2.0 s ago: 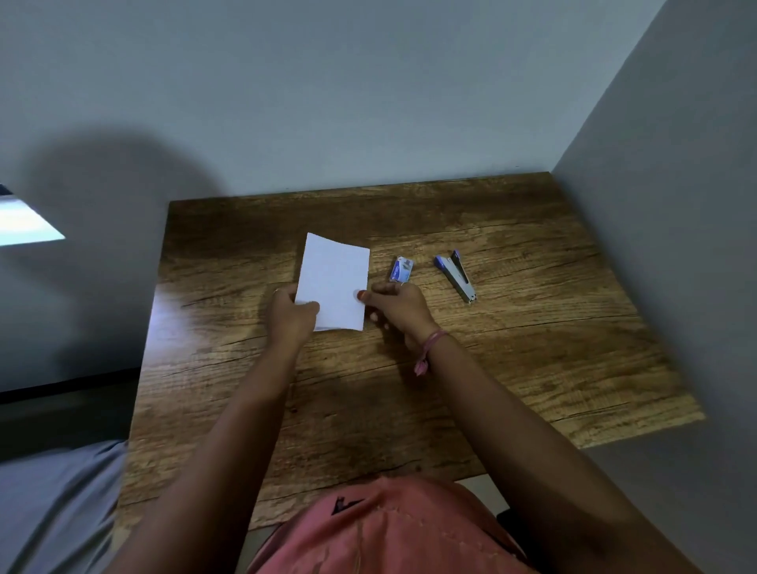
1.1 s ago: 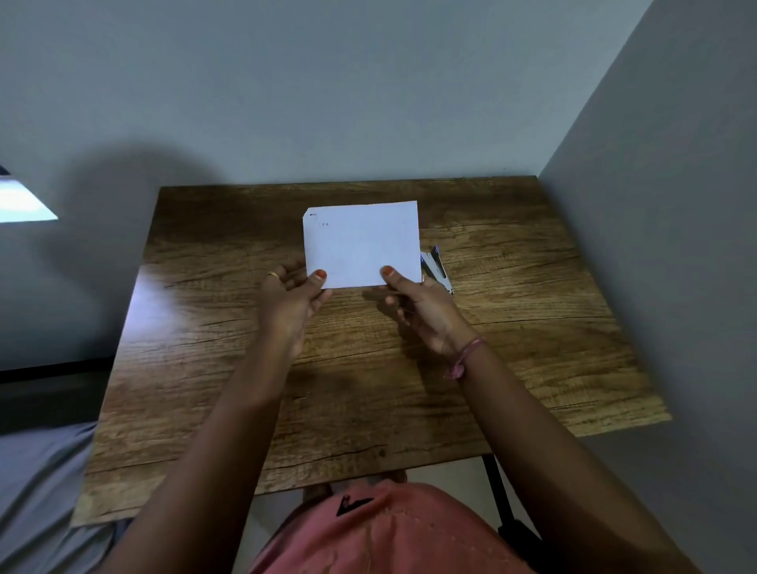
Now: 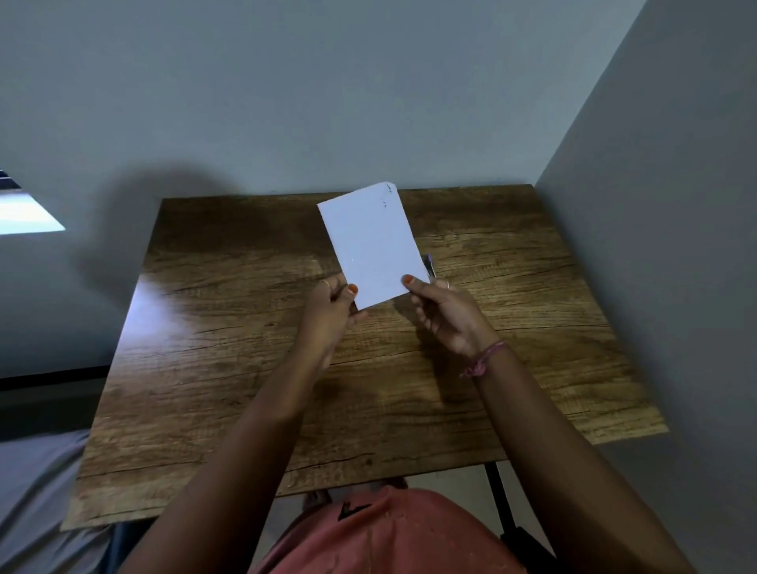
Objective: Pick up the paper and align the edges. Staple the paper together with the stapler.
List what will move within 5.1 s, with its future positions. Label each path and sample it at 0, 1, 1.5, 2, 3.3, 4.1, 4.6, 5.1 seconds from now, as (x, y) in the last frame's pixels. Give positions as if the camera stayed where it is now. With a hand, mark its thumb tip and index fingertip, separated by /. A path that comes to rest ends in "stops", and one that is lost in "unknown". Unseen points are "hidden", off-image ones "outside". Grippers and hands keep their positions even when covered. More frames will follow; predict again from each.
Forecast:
stack of white paper: (374, 245) (385, 239) (383, 234) (373, 235) (392, 203) (409, 191) (432, 200) (438, 205)
left hand: (353, 285)/(355, 274) (364, 272)/(370, 270) (353, 270)/(358, 268) (348, 263)/(320, 238) (373, 247)/(362, 210) (389, 257)/(382, 198) (402, 260)/(396, 203) (406, 252)/(381, 188)
right hand: (404, 281)/(411, 284) (375, 283)/(376, 281) (403, 248)/(408, 248) (416, 244)/(418, 242) (435, 247)/(406, 257) (433, 247)/(410, 260) (437, 244)/(419, 252) (430, 245)/(416, 252)

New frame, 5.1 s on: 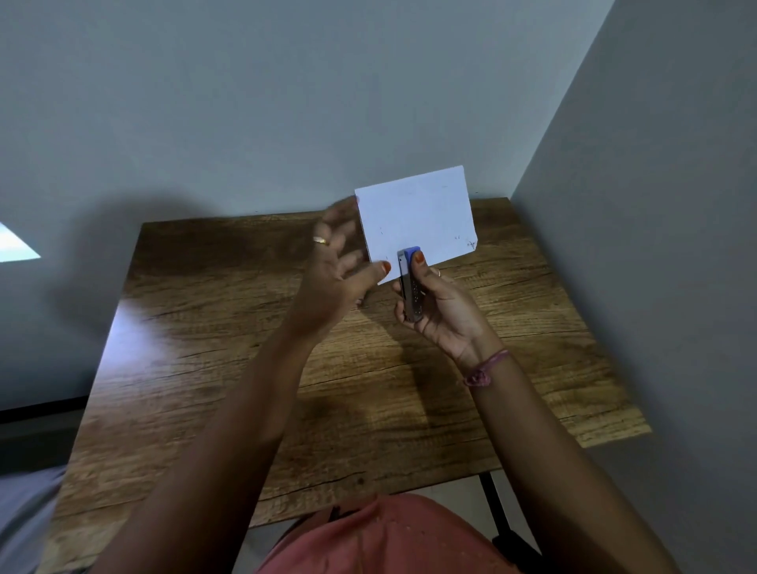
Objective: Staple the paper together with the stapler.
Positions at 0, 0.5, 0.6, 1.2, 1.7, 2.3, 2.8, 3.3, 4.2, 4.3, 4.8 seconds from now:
stack of white paper: (416, 221) (402, 211) (401, 211) (399, 214) (402, 217) (399, 219) (386, 221) (385, 227) (346, 227) (340, 228) (328, 231)
silver and blue stapler: (409, 282) (400, 275) (402, 275) (402, 275) (428, 270) (428, 272) (418, 265) (411, 273) (425, 276) (428, 280) (405, 284)
left hand: (388, 268)/(360, 207) (416, 258)/(399, 247) (413, 257)/(397, 245) (378, 233)/(395, 227) (378, 233)/(392, 226) (374, 254)/(390, 230) (435, 255)/(402, 236) (425, 253)/(400, 243) (362, 256)/(348, 250) (357, 256)/(342, 250) (344, 255)/(327, 252)
right hand: (410, 260)/(398, 267) (395, 257)/(383, 258) (393, 256)/(381, 257) (398, 254)/(392, 269) (430, 244)/(409, 251) (431, 246)/(409, 248) (419, 251)/(398, 252) (403, 254)/(390, 256) (417, 277)/(412, 269) (418, 283)/(420, 274) (401, 286)/(419, 270)

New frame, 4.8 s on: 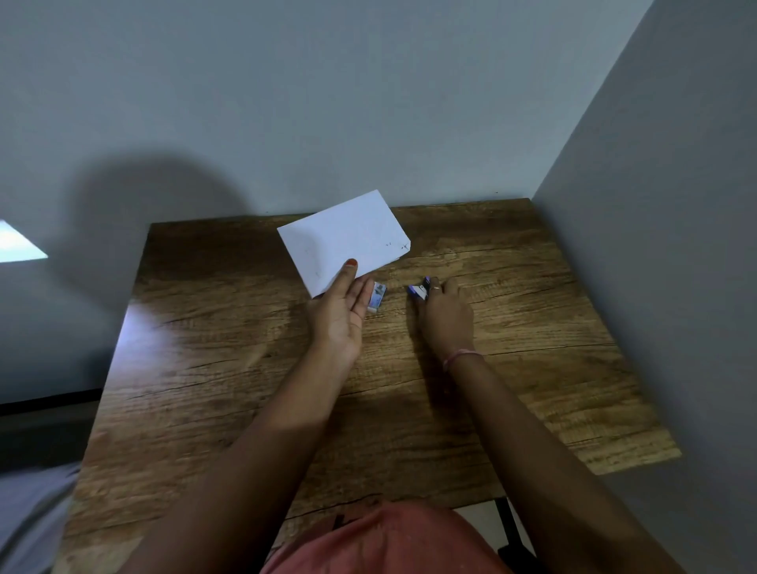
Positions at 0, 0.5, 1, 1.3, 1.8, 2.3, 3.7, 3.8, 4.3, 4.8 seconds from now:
stack of white paper: (344, 240) (385, 208) (402, 235) (414, 237) (426, 228) (432, 205) (425, 243) (424, 245) (425, 238) (421, 233)
silver and blue stapler: (422, 293) (441, 324) stops
left hand: (361, 267)/(343, 263) (395, 256)/(394, 245) (367, 234)/(368, 225) (370, 233)/(375, 217) (376, 200)/(391, 197) (392, 188)/(397, 162) (410, 201)/(421, 178) (419, 182)/(418, 188) (418, 164)/(417, 175) (418, 161)/(420, 165)
right hand: (418, 295)/(436, 277) (401, 248)/(393, 253) (437, 243)/(430, 230) (449, 245)/(452, 234) (471, 219)/(455, 215) (491, 198)/(462, 192) (419, 198)/(413, 201) (418, 198)/(414, 199) (437, 210)/(428, 225) (442, 235)/(443, 245)

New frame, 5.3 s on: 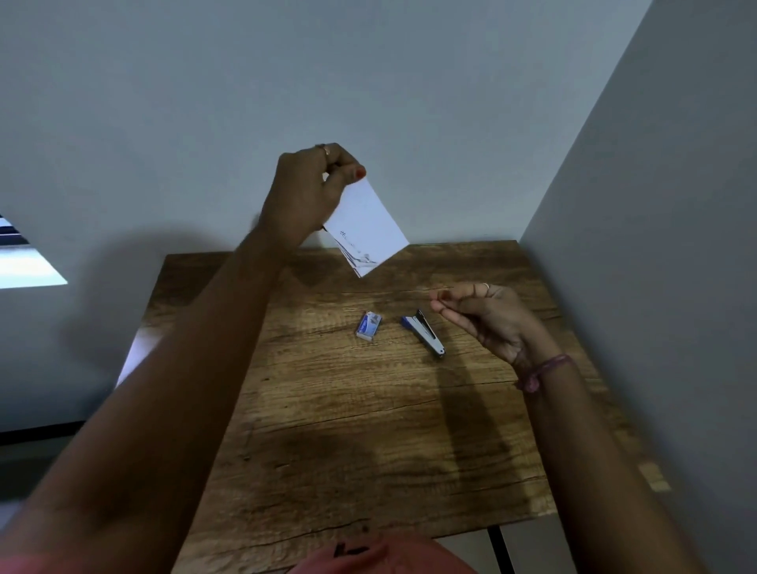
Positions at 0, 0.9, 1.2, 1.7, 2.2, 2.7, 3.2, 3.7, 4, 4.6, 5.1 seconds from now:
stack of white paper: (363, 227) (384, 275) (409, 242) (413, 237) (411, 241) (389, 241) (409, 234) (420, 236) (422, 236) (415, 232) (408, 221)
silver and blue stapler: (423, 333) (423, 333) (423, 333) (423, 333) (423, 333) (417, 326) (427, 288) (427, 279) (427, 279) (421, 271) (418, 270)
left hand: (354, 161)/(356, 165) (404, 228)/(410, 224) (342, 185)/(340, 188) (391, 274)/(387, 245) (396, 271)/(393, 236) (376, 276)/(369, 239) (390, 269)/(386, 229) (401, 268)/(401, 225) (404, 270)/(389, 212) (432, 265)/(416, 257) (399, 250)/(410, 246)
right hand: (448, 306)/(443, 296) (399, 293)/(395, 290) (419, 262)/(416, 261) (399, 266)/(402, 267) (442, 245)/(434, 251) (411, 341)/(426, 324) (435, 283)/(413, 283) (434, 260)/(415, 270) (430, 261)/(414, 267) (415, 258)/(399, 260) (415, 246)/(404, 262)

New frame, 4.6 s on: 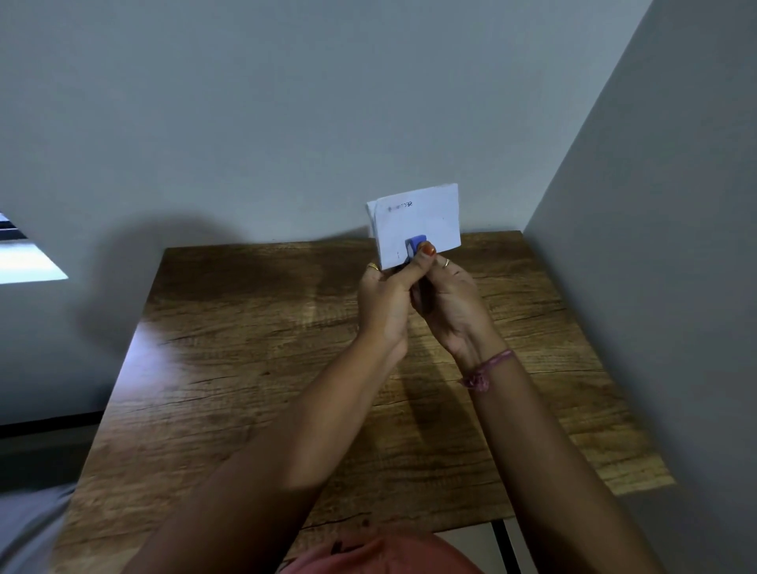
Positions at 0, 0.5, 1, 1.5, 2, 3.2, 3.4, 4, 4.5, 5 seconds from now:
stack of white paper: (415, 224) (408, 213) (403, 215) (401, 214) (402, 217) (376, 251) (353, 259) (300, 314) (307, 322) (307, 322)
silver and blue stapler: (419, 266) (415, 266) (428, 258) (424, 257) (425, 260) (433, 292) (433, 305) (415, 313) stops
left hand: (433, 258)/(417, 249) (398, 242)/(409, 239) (394, 241)/(403, 234) (426, 248)/(416, 228) (440, 243)/(427, 228) (351, 266)/(346, 265) (335, 279)/(328, 282) (300, 338)/(276, 325) (305, 344)/(281, 336) (301, 337)/(277, 334)
right hand: (415, 251)/(399, 253) (415, 238)/(404, 255) (434, 235)/(415, 245) (425, 231)/(407, 238) (420, 240)/(409, 247) (436, 275)/(420, 279) (425, 312)/(421, 303) (407, 321)/(430, 307) (407, 340)/(438, 322) (408, 342)/(441, 318)

